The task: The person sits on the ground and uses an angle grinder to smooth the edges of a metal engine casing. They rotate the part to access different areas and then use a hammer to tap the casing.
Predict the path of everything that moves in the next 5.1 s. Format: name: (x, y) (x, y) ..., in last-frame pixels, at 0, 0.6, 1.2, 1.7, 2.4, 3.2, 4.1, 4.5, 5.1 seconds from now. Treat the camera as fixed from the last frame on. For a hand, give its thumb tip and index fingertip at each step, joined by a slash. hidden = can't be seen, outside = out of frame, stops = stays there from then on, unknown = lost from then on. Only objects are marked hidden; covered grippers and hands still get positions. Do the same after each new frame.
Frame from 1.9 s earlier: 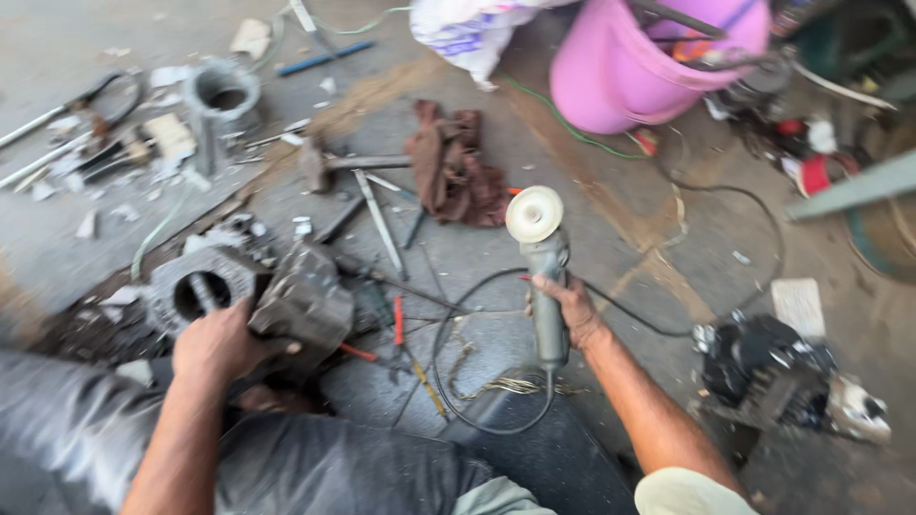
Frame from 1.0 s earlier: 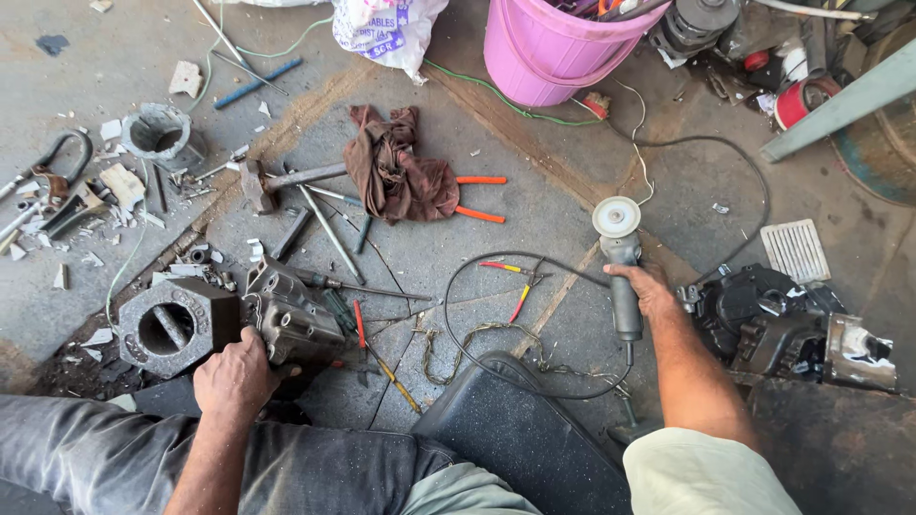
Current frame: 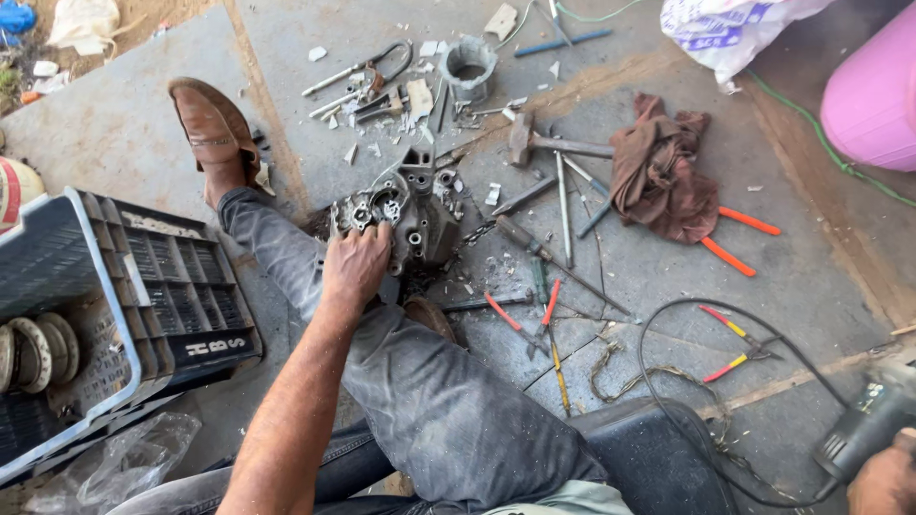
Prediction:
grey angle grinder: (876, 415) outside stops
grey metal engine casing: (401, 217) (396, 236) (383, 371) (383, 371) (383, 371) (383, 371) (372, 124) (365, 134) (341, 104)
left hand: (380, 243)/(378, 238) (381, 248)/(381, 240) (192, 318)/(136, 267) (83, 203)/outside (233, 302)/(202, 260) (394, 254)/(341, 214) (386, 246)/(378, 216) (363, 232)/(348, 209) (356, 197)/(328, 183)
right hand: (849, 413)/(884, 434) (733, 394)/(770, 408) (672, 412)/(705, 403) (645, 411)/(670, 399) (892, 314)/(914, 321) (528, 143)/(540, 132) (533, 214)/(544, 203) (538, 223)/(548, 210) (571, 248)/(588, 232)

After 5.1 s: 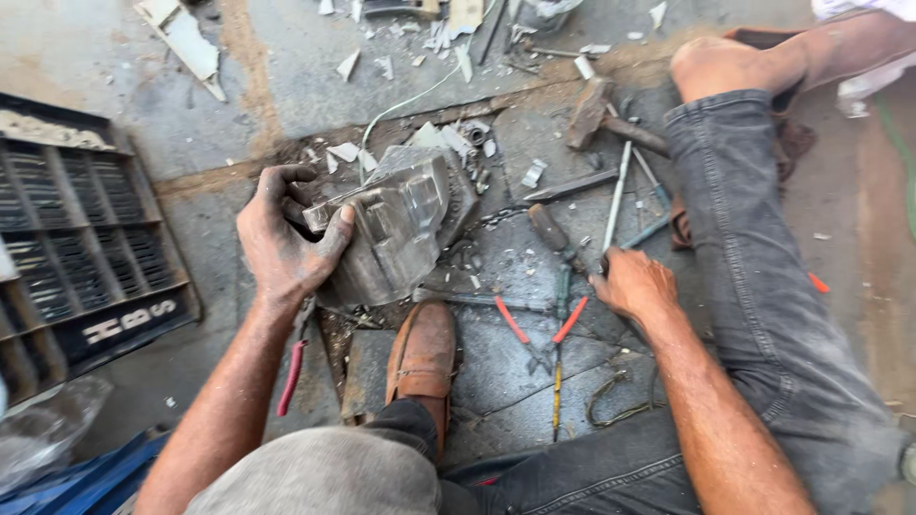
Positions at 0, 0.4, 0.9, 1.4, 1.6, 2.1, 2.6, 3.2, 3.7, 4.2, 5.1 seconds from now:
grey metal engine casing: (384, 232) (355, 279) (314, 297) (310, 303) (333, 306) (272, 329) (257, 331) (209, 359) (142, 400) (80, 468) (138, 415)
heavy rusty hammer: (615, 124) (615, 124) (590, 163) (666, 142) (808, 138) (826, 254) (494, 255) (612, 264) (772, 304) (562, 234) (870, 296)
brown cloth rag: (792, 150) (792, 150) (792, 150) (613, 273) (649, 235) (624, 227) stops
left hand: (353, 205)/(311, 173) (357, 210)/(327, 176) (359, 208)/(320, 170) (364, 200)/(324, 176) (370, 198)/(331, 170) (365, 206)/(335, 191) (365, 211)/(338, 197) (353, 203)/(330, 194) (339, 205)/(319, 190) (335, 208)/(311, 166) (348, 205)/(330, 166)
right hand: (597, 270)/(619, 251) (636, 195)/(666, 139) (623, 222)/(640, 199) (642, 191)/(661, 181) (720, 169)/(741, 160) (776, 228)/(755, 219) (488, 283)/(503, 247) (561, 302)/(547, 261) (693, 287)/(645, 246) (569, 278)/(556, 284) (617, 290)/(586, 286)

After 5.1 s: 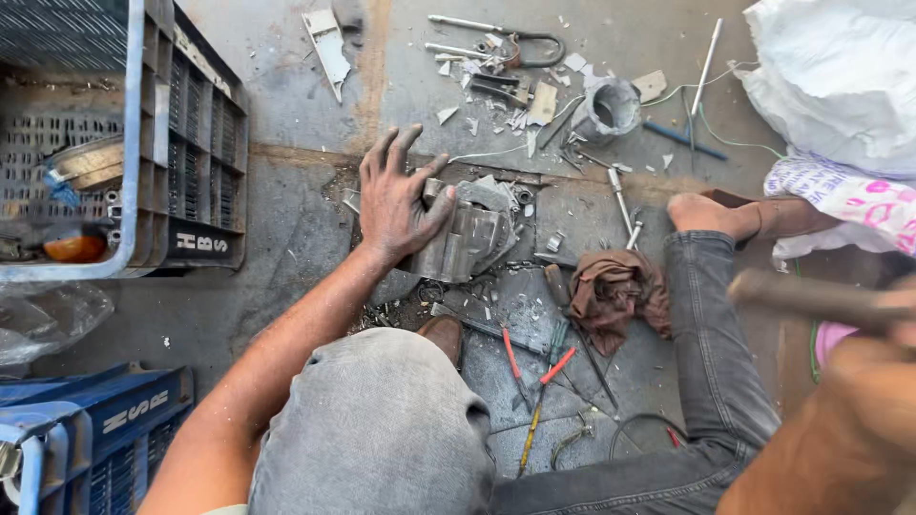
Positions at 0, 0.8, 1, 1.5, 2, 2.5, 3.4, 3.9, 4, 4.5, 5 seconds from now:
grey metal engine casing: (458, 235) (453, 228) (462, 217) (469, 220) (413, 261) (408, 286) (439, 279) (450, 222) (451, 222) (453, 228) (473, 239)
heavy rusty hammer: (844, 303) (819, 282) (523, 279) (734, 254) (561, 292) (525, 304) (615, 304) (613, 306) (606, 305) (609, 297) (612, 301)
left hand: (451, 193)/(444, 160) (454, 186)/(448, 151) (439, 175)/(429, 139) (450, 180)/(432, 170) (446, 284)/(431, 258) (399, 353)/(417, 316) (438, 294)/(436, 258) (447, 304)/(460, 285) (454, 306)/(462, 284) (469, 307)/(449, 235) (467, 324)/(472, 243)
right hand: (666, 295)/(633, 295) (604, 297)/(589, 293) (533, 309)/(536, 316) (705, 317)/(657, 324) (566, 331)/(552, 351) (540, 342)/(537, 369) (614, 322)/(597, 344) (606, 325)/(593, 346) (598, 323)/(587, 345) (587, 305)/(585, 322) (592, 315)/(592, 326)

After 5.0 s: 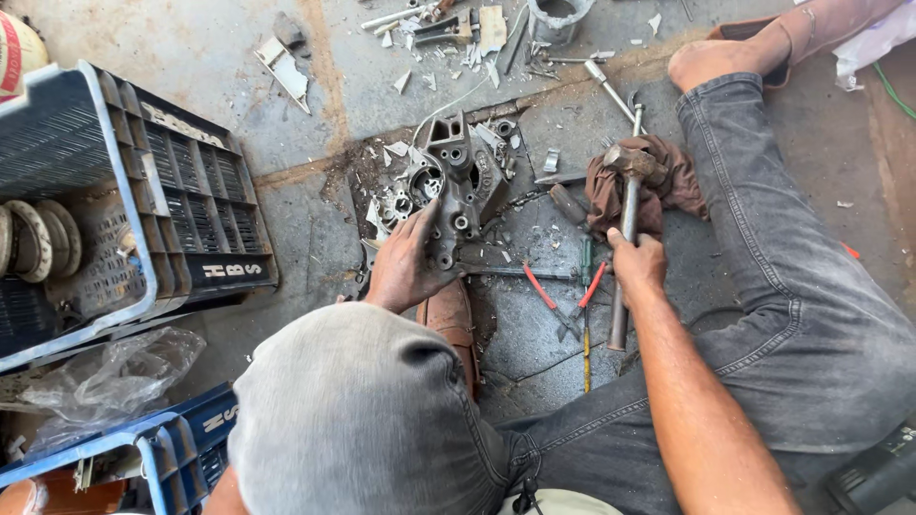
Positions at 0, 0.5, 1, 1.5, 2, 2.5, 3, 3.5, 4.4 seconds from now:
grey metal engine casing: (434, 193) (438, 193) (436, 187) (430, 181) (447, 226) (414, 243) (424, 241) (442, 159) (442, 147)
heavy rusty hammer: (630, 212) (638, 208) (635, 206) (639, 204) (640, 202) (642, 199) stops
left hand: (458, 273)/(432, 197) (473, 267)/(440, 194) (455, 255)/(432, 195) (403, 232)/(389, 182) (420, 246)/(419, 198) (381, 265)/(378, 228) (389, 260)/(391, 218) (425, 137)/(443, 109) (420, 125)/(386, 118)
right hand: (611, 232)/(618, 244) (628, 242)/(647, 239) (624, 236)/(653, 234) (620, 230)/(652, 227) stops

